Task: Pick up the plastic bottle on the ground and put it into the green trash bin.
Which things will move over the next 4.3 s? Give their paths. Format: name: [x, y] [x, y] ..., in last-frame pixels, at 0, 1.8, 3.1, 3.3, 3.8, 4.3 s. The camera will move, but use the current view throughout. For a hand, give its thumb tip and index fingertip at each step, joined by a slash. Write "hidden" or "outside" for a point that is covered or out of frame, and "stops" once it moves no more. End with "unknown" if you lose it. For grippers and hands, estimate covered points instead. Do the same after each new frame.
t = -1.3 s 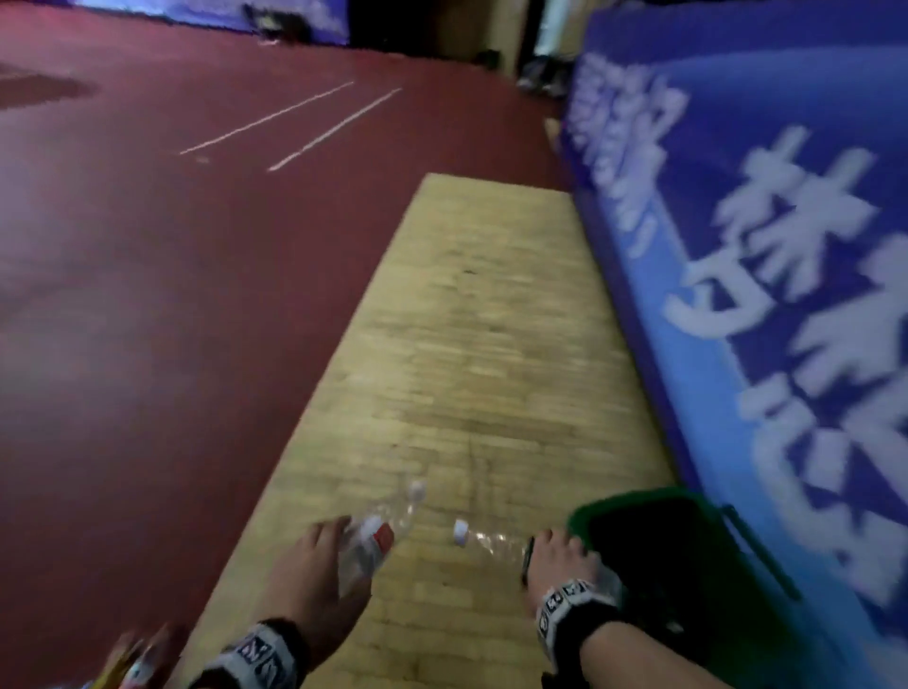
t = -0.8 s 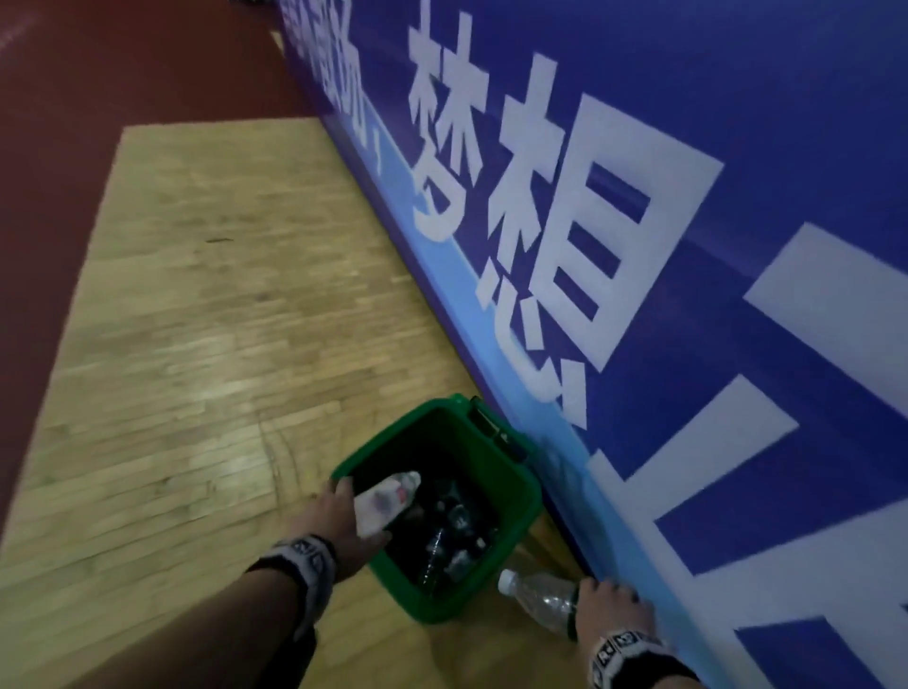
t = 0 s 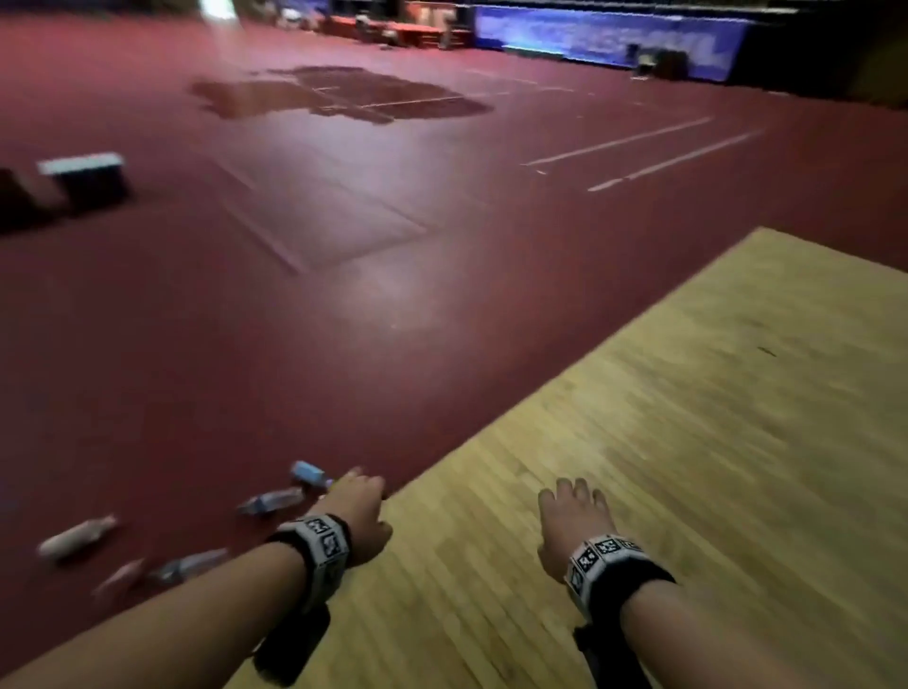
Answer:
clear bottle with purple cap and label: hidden [325, 562] [276, 456] [288, 391] [456, 366] outside
water bottle with red cap and red-white label: [354, 499] [354, 499] [347, 436] [365, 387] [555, 440] outside
left hand: [382, 525]/[380, 493] [351, 566]/[341, 559] [305, 476]/[298, 460] [320, 414]/[313, 401] [461, 410]/[475, 395] outside
right hand: [542, 535]/[542, 495] [416, 525]/[423, 516] [342, 430]/[337, 426] [361, 383]/[355, 374] [545, 445]/[555, 414] outside

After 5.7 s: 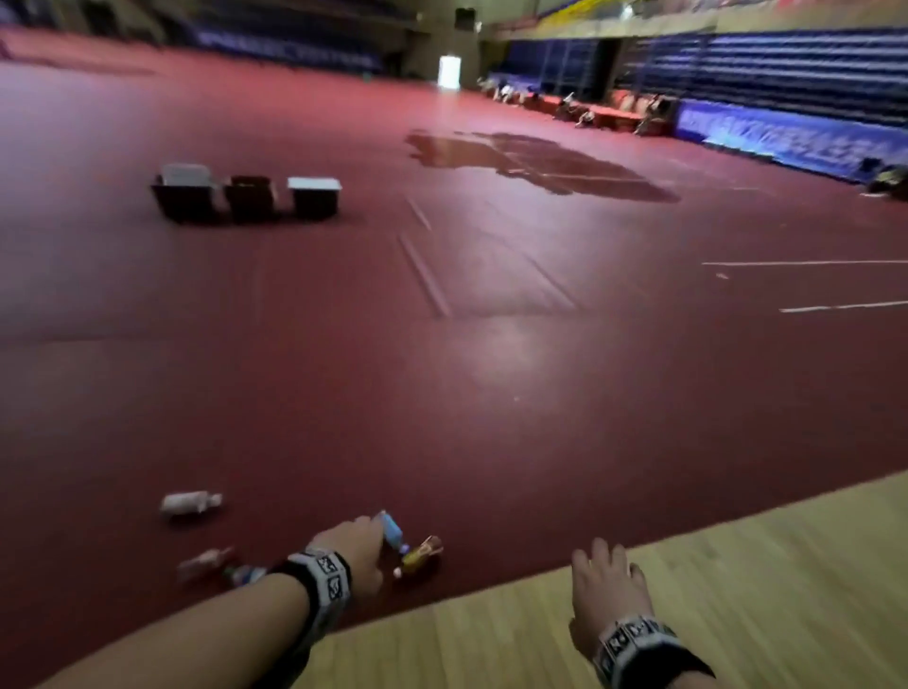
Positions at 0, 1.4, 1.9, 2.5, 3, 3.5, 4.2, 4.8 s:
clear bottle with green cap: [343, 548] [343, 548] [343, 546] [333, 563] [342, 578] [346, 545] [383, 461] [460, 417]
yellow-label tea bottle with white cap: [418, 557] [418, 557] [418, 557] [418, 557] [415, 560] [418, 538] [458, 456] [554, 485]
left hand: [377, 572]/[378, 542] [342, 550]/[330, 526] [339, 545]/[343, 531] [336, 566]/[330, 551] [344, 580]/[338, 564] [350, 548]/[343, 531] [387, 470]/[374, 449] [459, 434]/[460, 391]
right hand: [566, 600]/[570, 549] [434, 547]/[433, 532] [432, 568]/[432, 552] [416, 547]/[414, 535] [413, 558]/[410, 548] [421, 531]/[417, 527] [463, 453]/[458, 444] [562, 499]/[572, 470]

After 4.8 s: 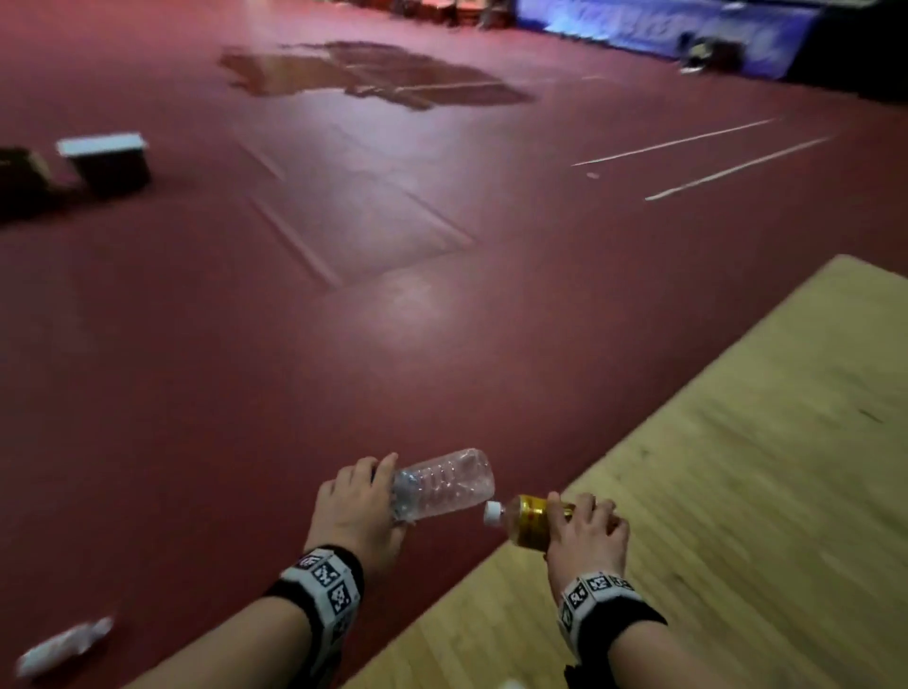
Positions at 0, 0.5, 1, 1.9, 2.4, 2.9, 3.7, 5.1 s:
clear bottle with green cap: [414, 492] outside hidden hidden hidden hidden hidden hidden
yellow-label tea bottle with white cap: [550, 521] outside hidden hidden hidden hidden hidden hidden
clear bottle with green cap: outside outside outside outside outside outside outside [198, 506]
small bottle with light blue label: [349, 565] [349, 565] [349, 565] [349, 565] [349, 565] [349, 565] [349, 565] [291, 476]
left hand: [420, 517]/[401, 448] outside unknown
right hand: [569, 542]/[567, 494] outside unknown

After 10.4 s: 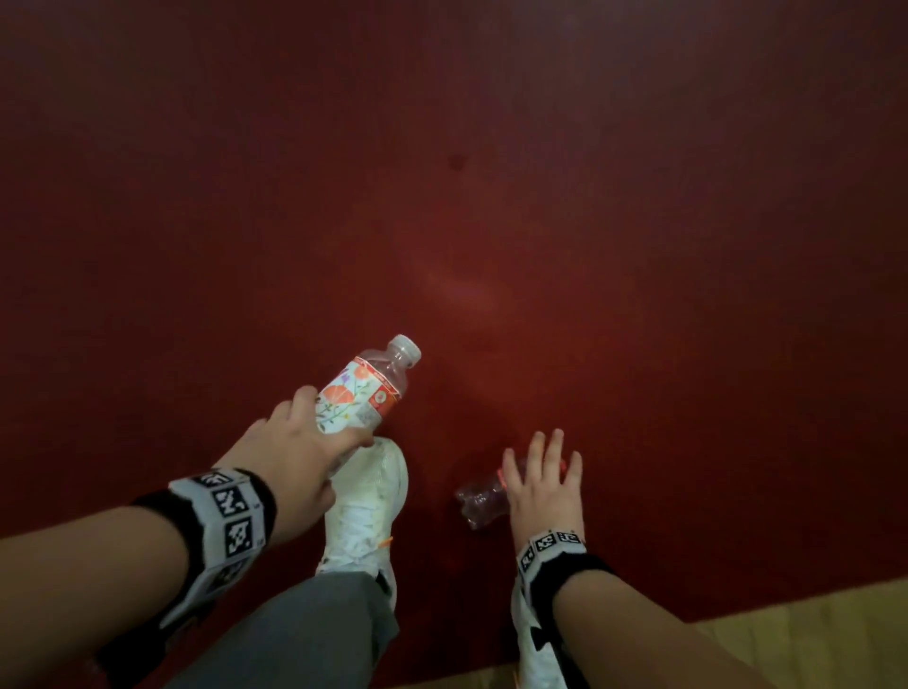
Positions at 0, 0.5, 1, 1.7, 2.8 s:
bottle with white and orange floral label: [360, 393] [414, 368] hidden hidden hidden
small cola bottle with red cap: [508, 492] [590, 465] hidden hidden hidden
left hand: [334, 486]/[374, 428] [370, 513]/[433, 425] unknown
right hand: [520, 496]/[519, 443] [628, 473]/[608, 421] unknown

